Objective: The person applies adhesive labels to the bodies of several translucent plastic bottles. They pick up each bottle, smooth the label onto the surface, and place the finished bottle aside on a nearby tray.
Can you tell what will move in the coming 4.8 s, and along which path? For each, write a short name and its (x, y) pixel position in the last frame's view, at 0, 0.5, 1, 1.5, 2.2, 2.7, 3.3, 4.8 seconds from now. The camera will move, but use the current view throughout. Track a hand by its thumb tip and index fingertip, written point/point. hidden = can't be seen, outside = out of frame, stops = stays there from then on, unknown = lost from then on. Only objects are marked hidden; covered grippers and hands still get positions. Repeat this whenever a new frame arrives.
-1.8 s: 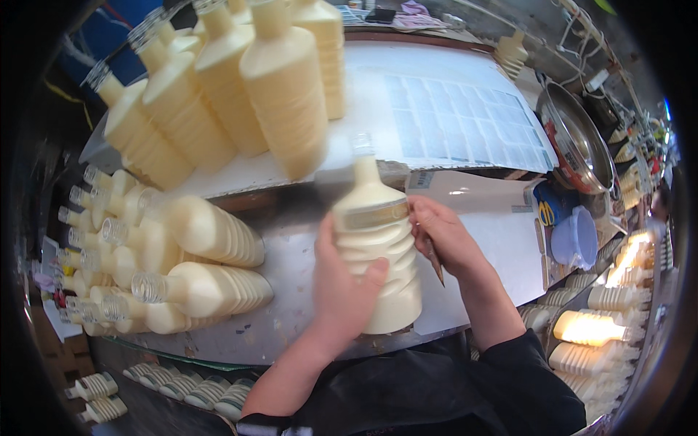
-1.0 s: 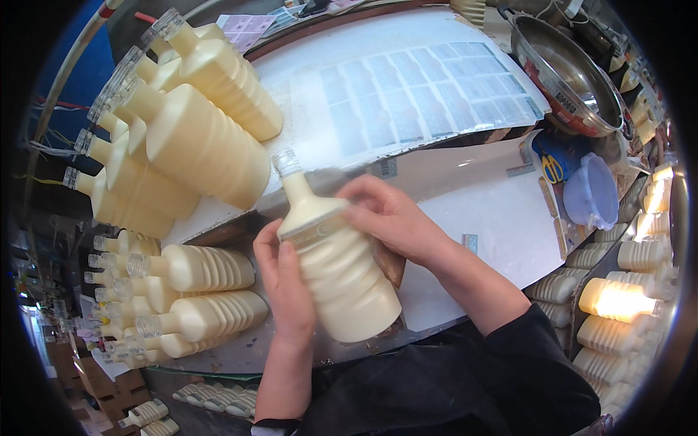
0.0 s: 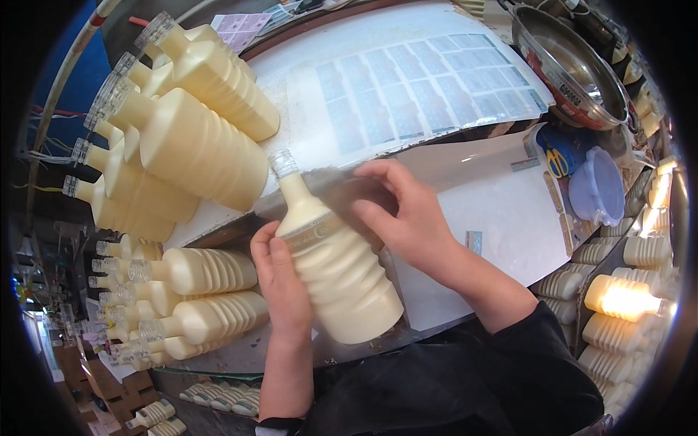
cream ribbed bottle: (335, 262) (334, 262) (337, 259) (337, 258) (338, 260) (339, 259) (348, 293) (342, 258)
brown flat scraper card: (358, 198) (325, 182) (340, 177) (324, 185) (321, 190) (329, 190) (274, 194) (321, 188)
left hand: (272, 240)/(279, 224) (300, 278)/(283, 249) (351, 301)/(301, 259) (351, 303)/(305, 257) (348, 304)/(304, 257) (350, 304)/(304, 259) (386, 284)/(315, 252) (281, 229)/(313, 223)
right hand: (364, 199)/(365, 169) (347, 179)/(351, 134) (348, 174)/(348, 136) (334, 186)/(329, 146) (332, 194)/(326, 150) (341, 188)/(332, 150) (294, 207)/(282, 169) (334, 186)/(325, 144)

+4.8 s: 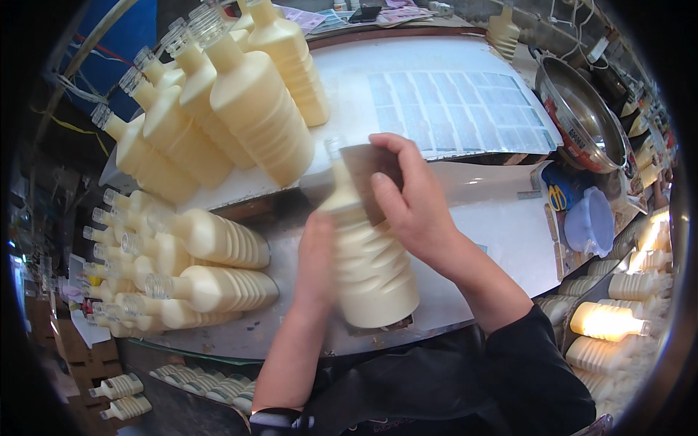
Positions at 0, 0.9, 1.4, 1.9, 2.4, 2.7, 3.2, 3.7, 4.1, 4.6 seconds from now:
cream ribbed bottle: (366, 249) (362, 252) (358, 251) (362, 250) (364, 252) (368, 262) (368, 265) (366, 257) stops
brown flat scraper card: (369, 177) (359, 178) (406, 178) (409, 260) (417, 269) (420, 279) (427, 300) (422, 293) (420, 292) (419, 300)
gold lettered label: (351, 216) (346, 222) (346, 222) (350, 223) (361, 234) (367, 245) (366, 244) (361, 225) stops
left hand: (315, 210)/(343, 212) (328, 213)/(328, 210) (300, 217)/(312, 206) (322, 225)/(322, 213) (339, 247)/(322, 216) (358, 266)/(324, 220) (358, 272)/(323, 216) (378, 285)/(327, 221) (373, 283)/(330, 221) (377, 287)/(325, 223)
right hand: (382, 176)/(378, 140) (373, 183)/(370, 144) (417, 170)/(409, 147) (371, 212)/(363, 201) (381, 231)/(374, 195) (388, 245)/(382, 201) (386, 275)/(385, 216) (383, 272)/(387, 206) (382, 269)/(386, 204) (379, 276)/(386, 203)

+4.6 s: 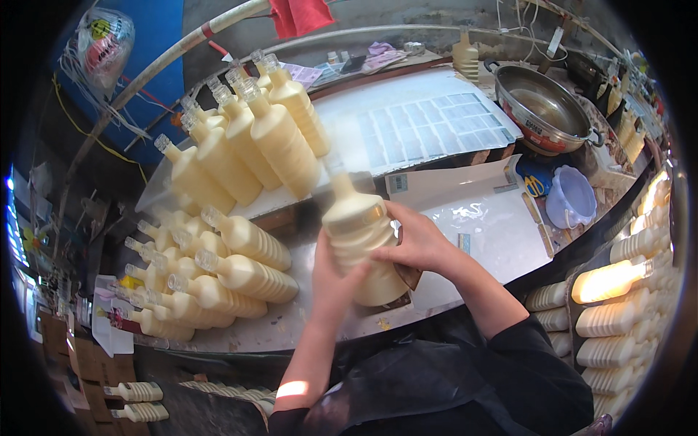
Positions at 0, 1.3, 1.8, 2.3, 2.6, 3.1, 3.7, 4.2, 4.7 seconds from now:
brown flat scraper card: (409, 274) (405, 254) (384, 223) hidden hidden hidden (394, 231) (391, 260) hidden
left hand: (372, 261)/(332, 221) (342, 239)/(324, 221) (369, 230)/(333, 212) (373, 231)/(335, 214) (373, 230)/(336, 214) (371, 231)/(337, 214) (347, 228)/(336, 220) (341, 220)/(335, 220) (338, 219)/(333, 225)
right hand: (373, 253)/(375, 202) (374, 216)/(380, 203) (341, 212)/(341, 210) (345, 213)/(341, 213) (342, 213)/(338, 213) (347, 217)/(339, 213) (373, 209)/(355, 205) (372, 235)/(358, 215) (363, 236)/(353, 208)

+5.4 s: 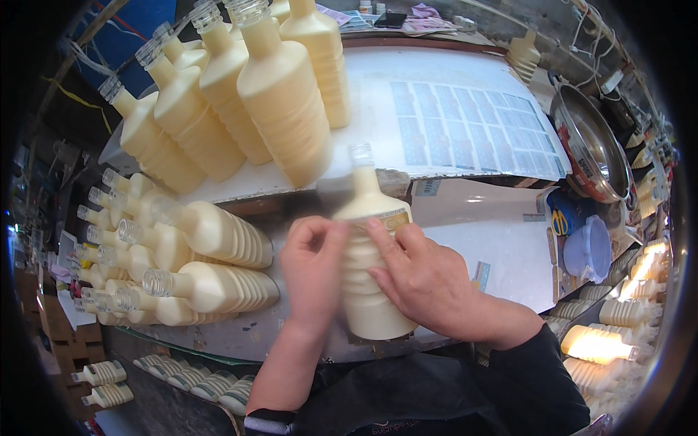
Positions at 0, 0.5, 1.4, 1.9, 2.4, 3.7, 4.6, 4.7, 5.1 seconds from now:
left hand: (340, 225)/(336, 230) (340, 223)/(336, 228) (341, 223)/(338, 229) (345, 218)/(345, 211) (334, 212)/(348, 211) (330, 213)/(350, 206) (333, 220)/(350, 208) (332, 220)/(352, 207) (317, 222)/(349, 207)

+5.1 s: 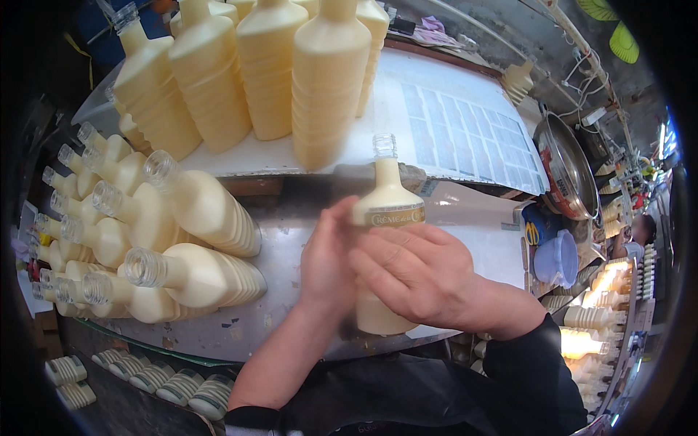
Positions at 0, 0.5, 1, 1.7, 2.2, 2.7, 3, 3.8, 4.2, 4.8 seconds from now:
cream ribbed bottle: (388, 249) (390, 253) (388, 253) (388, 256) (389, 256) (385, 252) (378, 253) (379, 251) (368, 250) (383, 227)
brown flat scraper card: hidden (373, 206) (364, 191) (380, 167) (383, 166) (422, 172) (382, 158) (418, 157) (394, 159) hidden
gold lettered label: (393, 216) hidden hidden hidden hidden (390, 213) (384, 213) (367, 213) (358, 212) (379, 202)
left hand: (322, 210)/(355, 198) (352, 215)/(358, 199) (318, 213)/(348, 200) (336, 205)/(360, 199) (329, 208)/(358, 198) (366, 209)/(353, 200) (346, 216)/(341, 197) (382, 266)/(328, 204) (374, 264)/(322, 204) (379, 263)/(348, 223)
right hand: (381, 271)/(371, 257) (397, 213)/(385, 187) (383, 209)/(383, 189) (391, 175)/(390, 150) (389, 179)/(390, 151) (434, 172)/(437, 150) (394, 173)/(391, 152) (429, 167)/(432, 144) (407, 172)/(399, 150) (313, 175)/(320, 165)

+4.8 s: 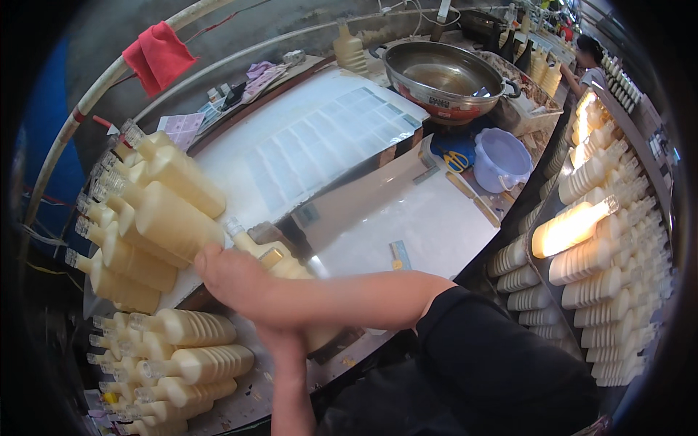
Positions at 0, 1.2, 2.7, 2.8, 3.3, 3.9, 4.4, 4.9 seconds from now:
cream ribbed bottle: (286, 272) (292, 290) (280, 298) (281, 299) (285, 296) (289, 287) stops
gold lettered label: (269, 258) (262, 271) (252, 275) (252, 274) (255, 268) (262, 259) (260, 264) (263, 258)
blue label with gold emblem: (398, 259) (398, 259) (398, 259) (398, 259) (408, 269) (404, 314) (311, 335) (314, 328)
left hand: (291, 300)/(265, 284) (299, 294)/(241, 281) (277, 312)/(246, 292) (278, 310)/(248, 290) (279, 303)/(246, 291) (327, 329)/(270, 309) (278, 342)/(273, 310) (289, 331)/(273, 314)
right hand: (215, 274)/(214, 265) (273, 246)/(259, 230) (429, 148)/(432, 145) (431, 148)/(433, 145) (434, 296)/(414, 279) (420, 309)/(415, 305) (343, 343)/(321, 328) (341, 306)/(342, 286)

